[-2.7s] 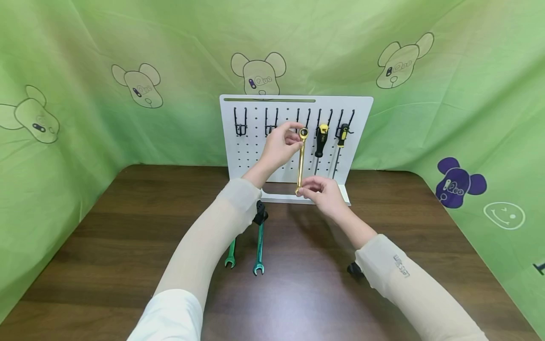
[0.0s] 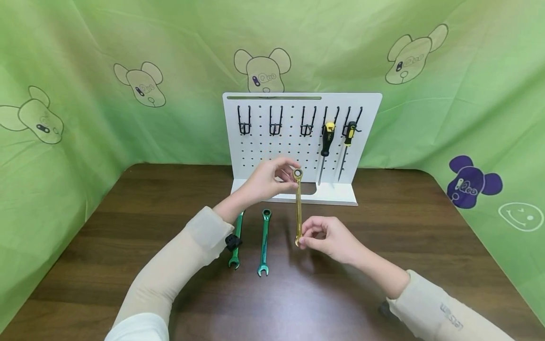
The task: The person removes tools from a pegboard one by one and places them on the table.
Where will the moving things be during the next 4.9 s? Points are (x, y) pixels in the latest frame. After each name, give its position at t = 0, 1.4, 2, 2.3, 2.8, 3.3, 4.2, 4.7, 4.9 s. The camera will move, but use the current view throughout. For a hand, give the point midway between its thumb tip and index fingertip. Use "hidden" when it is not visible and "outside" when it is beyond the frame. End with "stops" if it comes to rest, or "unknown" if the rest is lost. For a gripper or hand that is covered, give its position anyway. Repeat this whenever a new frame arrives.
gold combination wrench: (299, 208) (294, 240) (294, 245) stops
left hand: (314, 177) (306, 214) (307, 217) (307, 217) (309, 203) (319, 165) (333, 140) (336, 140) (338, 142)
right hand: (316, 240) (314, 267) (314, 270) (316, 270) (326, 255) (344, 211) (337, 181) stops

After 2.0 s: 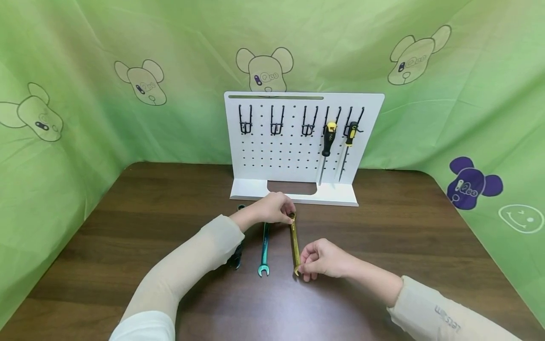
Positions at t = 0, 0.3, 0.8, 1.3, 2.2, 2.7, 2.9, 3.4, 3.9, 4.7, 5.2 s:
left hand: (308, 217) (308, 217) (310, 203) (320, 165) (334, 140) (338, 140) (339, 142) (341, 142) (342, 143) (344, 145) (346, 147)
right hand: (315, 270) (316, 270) (326, 255) (345, 211) (337, 181) (334, 180) (334, 183) (334, 185) (336, 188) (337, 191) (339, 194)

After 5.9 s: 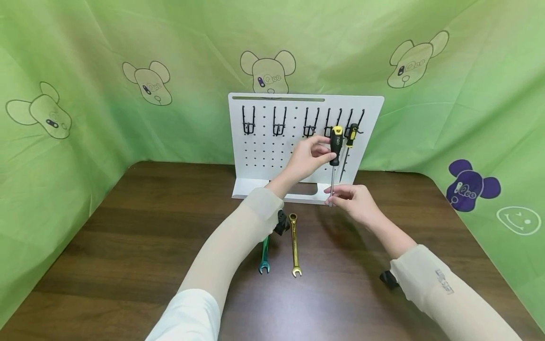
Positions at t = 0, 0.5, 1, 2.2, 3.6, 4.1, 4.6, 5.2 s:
large black-handled flathead screwdriver: (335, 164) (334, 165) (332, 170) (324, 194) (317, 222) (319, 230) (320, 235) (320, 237)
left hand: (348, 148) (347, 149) (345, 153) (339, 169) (331, 197) (332, 205) (331, 211) (333, 213)
right hand: (343, 196) (341, 198) (338, 205) (335, 231) (333, 261) (337, 270) (339, 275) (338, 275)

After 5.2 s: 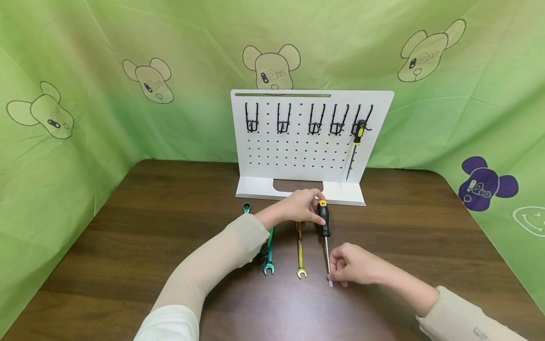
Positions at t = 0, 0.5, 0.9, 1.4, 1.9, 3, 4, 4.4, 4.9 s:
left hand: (339, 213) (340, 215) (339, 216) (337, 207) (346, 176) (365, 139) (371, 142) stops
right hand: (345, 278) (345, 278) (345, 280) (354, 271) (376, 221) (363, 174) (361, 183) stops

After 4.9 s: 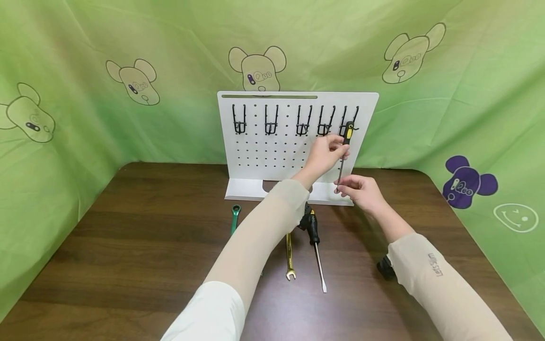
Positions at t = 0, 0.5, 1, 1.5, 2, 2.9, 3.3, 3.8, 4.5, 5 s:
slim yellow-and-black screwdriver: (344, 153) (345, 154) (348, 157) (353, 160) (356, 159) (362, 165) (358, 170) (351, 183) (348, 212) (348, 226)
left hand: (361, 142) (362, 143) (365, 145) (371, 147) (373, 147) (377, 151) (372, 154) (364, 160) (361, 190) (360, 205)
right hand: (351, 186) (352, 187) (356, 190) (363, 194) (366, 196) (372, 203) (371, 212) (368, 227) (372, 255) (376, 268)

